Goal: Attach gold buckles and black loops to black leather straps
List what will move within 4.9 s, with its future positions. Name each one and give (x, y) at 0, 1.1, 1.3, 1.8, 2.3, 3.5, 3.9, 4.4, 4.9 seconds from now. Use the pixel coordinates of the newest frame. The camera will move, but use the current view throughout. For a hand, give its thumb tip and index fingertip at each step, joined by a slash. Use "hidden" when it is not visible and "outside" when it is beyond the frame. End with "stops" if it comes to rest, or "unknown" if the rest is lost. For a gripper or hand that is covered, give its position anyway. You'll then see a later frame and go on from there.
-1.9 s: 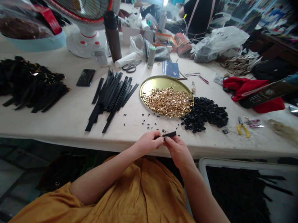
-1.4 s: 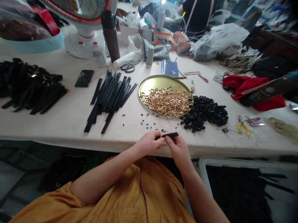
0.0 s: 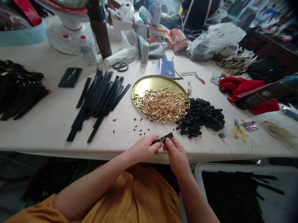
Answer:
black leather strap with gold buckle: (163, 139) (159, 144) (158, 146) (160, 146) (162, 146) (158, 140) (161, 133) (162, 140) (162, 137)
small black loop: hidden hidden hidden hidden hidden (179, 122) (170, 130) (166, 138) (165, 137)
left hand: (161, 145)/(161, 150) (158, 151)/(156, 149) (157, 149)/(154, 150) (156, 150)/(154, 154) (161, 148)/(156, 148) (157, 143)/(156, 147) (161, 136)/(160, 139) (160, 141)/(159, 147) (162, 139)/(161, 145)
right hand: (167, 139)/(165, 144) (159, 147)/(159, 145) (155, 150)/(155, 148) (162, 145)/(158, 146) (160, 148)/(159, 148) (181, 121)/(183, 124) (173, 128)/(171, 131) (168, 135)/(169, 136) (169, 134)/(167, 136)

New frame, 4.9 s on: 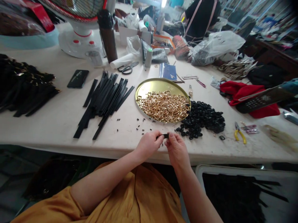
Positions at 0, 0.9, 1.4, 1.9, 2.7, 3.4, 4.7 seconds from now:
black leather strap with gold buckle: (164, 136) (164, 145) (161, 146) (159, 145) (162, 155) (164, 179) (152, 131)
left hand: (164, 137)/(163, 143) (161, 145)/(159, 140) (162, 151)/(159, 149) (159, 149)/(160, 144) (161, 156)/(162, 157) (168, 187)/(166, 190) (130, 95)/(129, 91)
right hand: (171, 133)/(169, 135) (170, 142)/(165, 141) (168, 145)/(166, 148) (164, 143)/(164, 141) (168, 152)/(166, 151) (173, 178)/(167, 167) (165, 133)/(168, 131)

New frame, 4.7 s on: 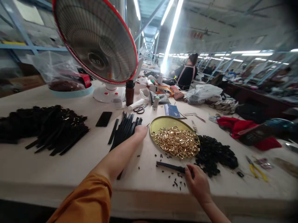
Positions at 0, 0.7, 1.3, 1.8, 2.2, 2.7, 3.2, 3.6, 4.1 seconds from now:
black leather strap with gold buckle: (172, 167) (179, 167) (173, 165) stops
black leather strap: (139, 124) (172, 176) (178, 177) (186, 184) (191, 191) (198, 208) (192, 198) (189, 181) (178, 166)
small black loop: hidden hidden hidden (202, 161) (205, 179) (210, 204) (196, 196) hidden hidden
left hand: (149, 131)/(147, 128) (171, 171)/(172, 168) (180, 174)/(182, 166) (192, 178)/(191, 176) (193, 198)/(195, 191) (204, 213)/(199, 220) (197, 199)/(195, 209) (188, 187)/(185, 172) (183, 166)/(180, 169)
right hand: (186, 169)/(187, 167) (188, 167)/(188, 165) (204, 162)/(202, 160) (202, 160)/(204, 162) (209, 178)/(201, 173) (217, 208)/(209, 197) (200, 197)/(194, 191) (188, 183)/(183, 180) (193, 143)/(193, 145)

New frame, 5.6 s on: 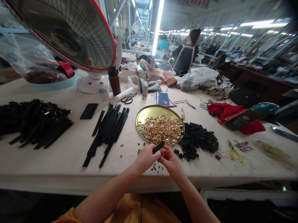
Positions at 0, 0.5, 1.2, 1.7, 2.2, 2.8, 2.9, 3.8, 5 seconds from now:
black leather strap: (155, 151) (158, 156) (160, 164) (165, 165) (164, 166) (168, 169) (168, 170) (167, 163) (167, 169)
gold buckle: (162, 151) (166, 151) (162, 167) (167, 168) (166, 167) (165, 170) (165, 171) (165, 166) (165, 168)
left hand: (159, 152)/(158, 153) (160, 156)/(160, 162) (163, 164)/(160, 168) (165, 168)/(163, 174) (167, 166)/(163, 172) (165, 171)/(163, 182) (164, 172)/(163, 182) (166, 168)/(163, 174) (166, 172)/(163, 179)
right hand: (158, 156)/(160, 147) (167, 152)/(167, 149) (165, 159)/(165, 164) (168, 164)/(167, 167) (168, 162)/(167, 166) (168, 170)/(168, 174) (168, 171)/(169, 175) (168, 163)/(167, 167) (167, 169)/(168, 169)

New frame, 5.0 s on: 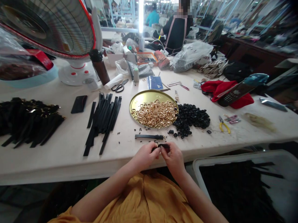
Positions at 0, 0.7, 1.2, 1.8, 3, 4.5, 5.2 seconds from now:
black leather strap: (161, 147) (157, 139) (155, 142) (154, 133) (157, 143) (154, 147) (148, 158)
gold buckle: (159, 146) hidden hidden hidden (160, 141) (162, 144) (165, 151)
small black loop: (171, 132) (171, 131) (171, 131) (161, 130) hidden hidden (155, 153)
left hand: (160, 150)/(158, 155) (159, 140)/(160, 144) (157, 144)/(157, 148) (157, 135)/(159, 138) (155, 147)/(158, 139) (153, 150)/(153, 152) (156, 153)/(152, 154)
right hand: (161, 147)/(162, 147) (173, 132)/(172, 131) (173, 132)/(173, 132) (164, 132)/(162, 126) (159, 144)/(157, 143) (157, 144)/(158, 142) (158, 151)/(158, 150)

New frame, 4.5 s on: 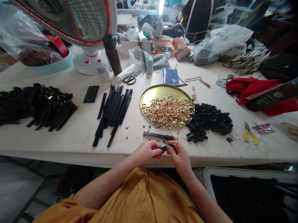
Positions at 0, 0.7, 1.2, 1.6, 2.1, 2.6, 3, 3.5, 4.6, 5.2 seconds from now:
black leather strap: (164, 149) (156, 160) (157, 149) (155, 155) (152, 160) (152, 168) (152, 161) (163, 163) (164, 168) (167, 153)
gold buckle: (173, 147) (176, 156) (179, 153) (178, 159) hidden hidden hidden (175, 168) hidden hidden
small black loop: hidden (165, 156) (168, 150) (166, 156) (164, 160) (165, 166) (165, 161) hidden hidden hidden
left hand: (162, 151)/(162, 153) (166, 157)/(161, 156) (168, 156)/(167, 158) (167, 158)/(163, 159) (166, 160)/(162, 161) (168, 164)/(164, 171) (164, 157)/(162, 164) (166, 168)/(167, 172) (166, 166)/(161, 176) (167, 156)/(162, 162)
right hand: (168, 146)/(168, 144) (168, 154)/(167, 153) (172, 150)/(170, 148) (170, 155)/(168, 154) (166, 160)/(161, 154) (168, 166)/(161, 155) (167, 161)/(162, 157) (167, 166)/(161, 160) (168, 164)/(161, 156) (171, 151)/(166, 145)

